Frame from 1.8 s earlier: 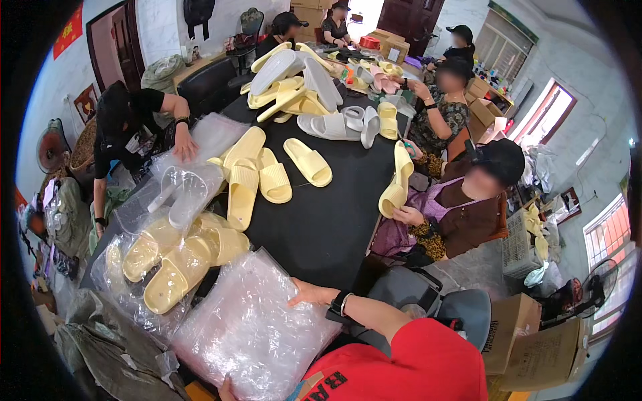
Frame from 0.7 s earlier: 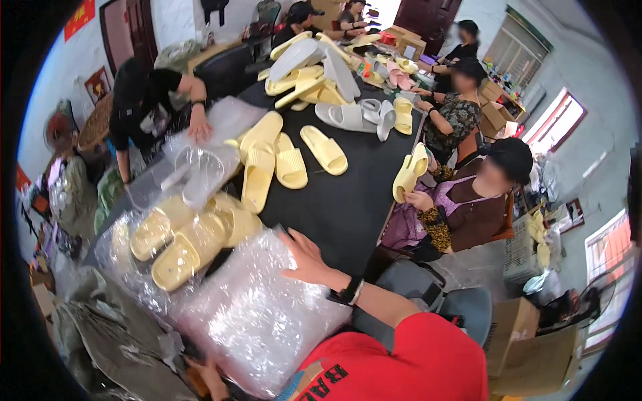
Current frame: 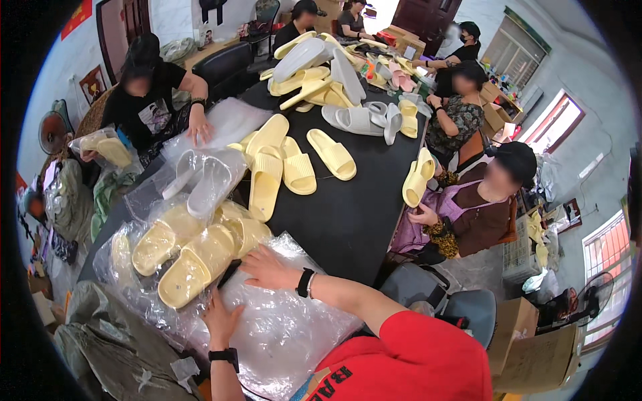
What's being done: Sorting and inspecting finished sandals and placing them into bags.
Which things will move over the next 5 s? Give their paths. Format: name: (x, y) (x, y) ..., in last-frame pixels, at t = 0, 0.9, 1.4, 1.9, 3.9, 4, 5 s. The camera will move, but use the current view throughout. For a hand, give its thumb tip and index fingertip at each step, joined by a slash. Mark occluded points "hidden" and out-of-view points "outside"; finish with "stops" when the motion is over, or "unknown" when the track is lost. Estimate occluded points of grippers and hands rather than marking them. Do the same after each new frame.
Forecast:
stack of clear plastic bags: (281, 321) (269, 330) (269, 323) (259, 339) stops
pair of black sandals: hidden hidden hidden hidden (279, 344) (282, 335) (283, 305)
single clear plastic bag: hidden hidden hidden hidden (291, 339) (295, 332) (285, 309)
left hand: (243, 308)/(212, 290) (299, 362)/(271, 336) (304, 361)/(278, 342) (163, 364)/(145, 355) outside/(367, 389) outside/(372, 378) (297, 366)/(280, 350)
right hand: (247, 282)/(243, 268) (315, 351)/(288, 336) (329, 342)/(302, 326) (306, 344)/(290, 336) (305, 280)/(282, 296) (309, 276)/(286, 291) (308, 293)/(302, 286)

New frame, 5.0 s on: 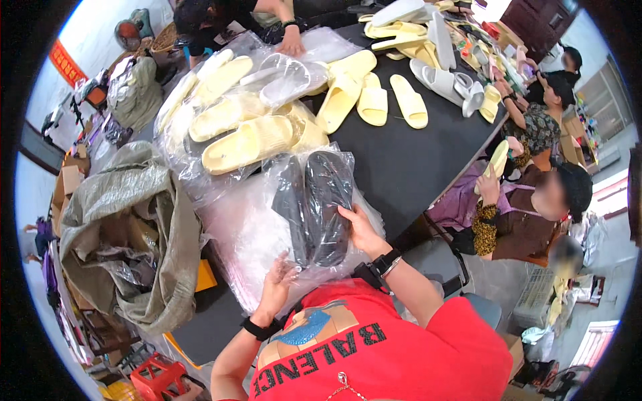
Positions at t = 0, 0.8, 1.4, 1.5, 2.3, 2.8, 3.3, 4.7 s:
pair of black sandals: (313, 209) (287, 192) (338, 209) (343, 211) (328, 220) (320, 214) (315, 211) (298, 211)
single clear plastic bag: (313, 213) (288, 198) (342, 211) (347, 214) (331, 218) (320, 213) (312, 210) (298, 211)
left hand: (296, 273)/(289, 251) (303, 262)/(286, 230) (334, 278)/(325, 247) (338, 280)/(330, 248) (308, 259)/(302, 239) (297, 254)/(287, 234) (304, 244)/(301, 226) (277, 236)/(280, 223)
right hand: (341, 206)/(338, 201) (332, 213)/(317, 205) (360, 203)/(346, 193) (360, 209)/(350, 200) (346, 234)/(375, 201) (333, 223)/(369, 196) (332, 206)/(346, 174) (331, 173)/(332, 188)

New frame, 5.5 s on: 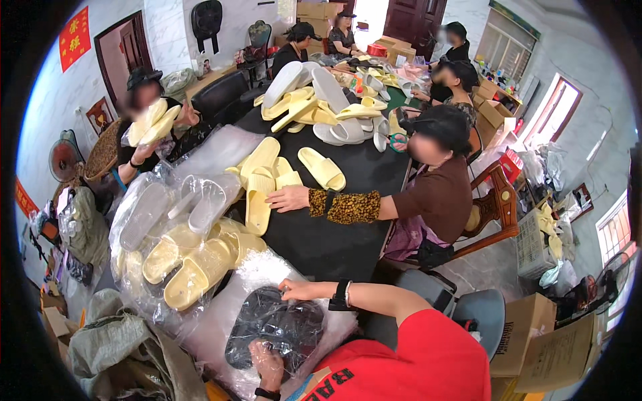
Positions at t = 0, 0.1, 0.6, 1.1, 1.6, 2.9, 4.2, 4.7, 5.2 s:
pair of black sandals: (275, 329) (274, 330) (276, 339) (284, 339) (286, 333) (272, 331) (252, 381) (271, 343) (296, 312)
single clear plastic bag: (273, 326) (274, 328) (276, 338) (283, 335) (274, 324) (283, 326) (282, 324) (280, 328) (281, 337)
left hand: (275, 354)/(266, 344) (273, 354)/(263, 344) (274, 357)/(267, 347) (282, 364)/(277, 353) (287, 355)/(281, 345) (270, 350)/(261, 340) outside (268, 357)/(263, 353) (286, 331)/(282, 328)
right hand: (282, 300)/(280, 290) (281, 303)/(281, 292) (304, 307)/(305, 307) (294, 283)/(295, 291) (275, 264)/(272, 266) (332, 293)/(333, 292) (339, 293)/(336, 284) (337, 303)/(332, 302) (341, 308)/(337, 302)

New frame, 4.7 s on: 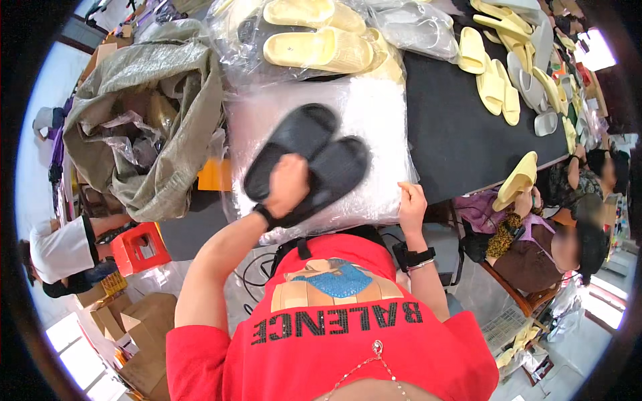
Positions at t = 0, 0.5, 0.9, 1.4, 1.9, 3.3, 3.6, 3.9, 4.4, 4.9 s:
pair of black sandals: (307, 165) (355, 161) (302, 134) (270, 175) (344, 167) (482, 97) stops
left hand: (298, 175)/(298, 168) (344, 169)/(343, 162) (304, 142)/(305, 136) (259, 190)/(261, 181) (319, 183)/(326, 172) (259, 176)/(242, 162) (260, 164)/(249, 146) (243, 133)/(238, 115) (239, 152)/(224, 140) (315, 198)/(319, 160)
right hand: (404, 190)/(401, 185) (401, 197)/(402, 189) (400, 196)/(400, 186) (400, 198)/(400, 187) (391, 191)/(422, 150) (402, 167)/(409, 150) (413, 177)/(413, 168) (397, 175)/(396, 165) (377, 169)/(380, 156) (346, 187)/(353, 156)

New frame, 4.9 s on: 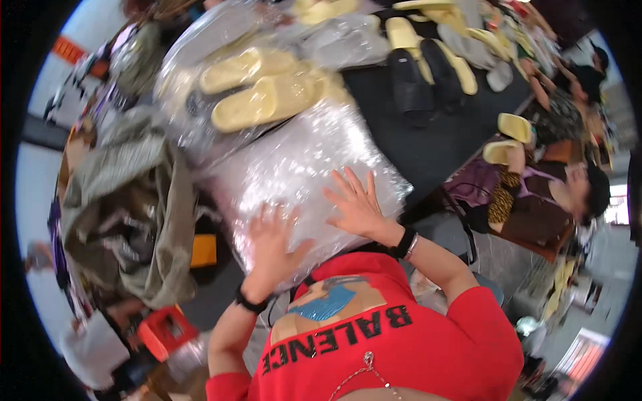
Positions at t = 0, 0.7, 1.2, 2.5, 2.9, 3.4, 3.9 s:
left hand: (305, 243)/(294, 209) (306, 252)/(293, 216) (287, 198)/(274, 175) (351, 163)/(321, 82) (363, 172)/(340, 93) (340, 223)/(339, 163) (337, 192)/(336, 141)
right hand: (330, 221)/(325, 191) (331, 170)/(328, 144) (342, 225)/(335, 193) (440, 163)/(491, 120) (427, 184)/(469, 137) (391, 219)/(403, 185) (397, 206)/(410, 173)

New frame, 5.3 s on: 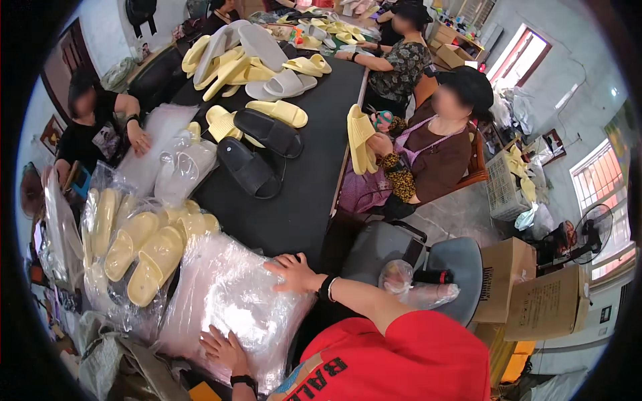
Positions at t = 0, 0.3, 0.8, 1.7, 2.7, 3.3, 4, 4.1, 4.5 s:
left hand: (229, 334)/(209, 328) (206, 354)/(192, 359) (213, 356)/(204, 359) (219, 343)/(197, 333) unknown
right hand: (277, 289)/(267, 264) (273, 284)/(267, 258) (261, 282)/(261, 248) (270, 317)/(242, 296) (274, 312)/(249, 294) (271, 280)/(261, 254) (290, 304)/(257, 276) (280, 300)/(253, 277) (264, 280)/(267, 274)

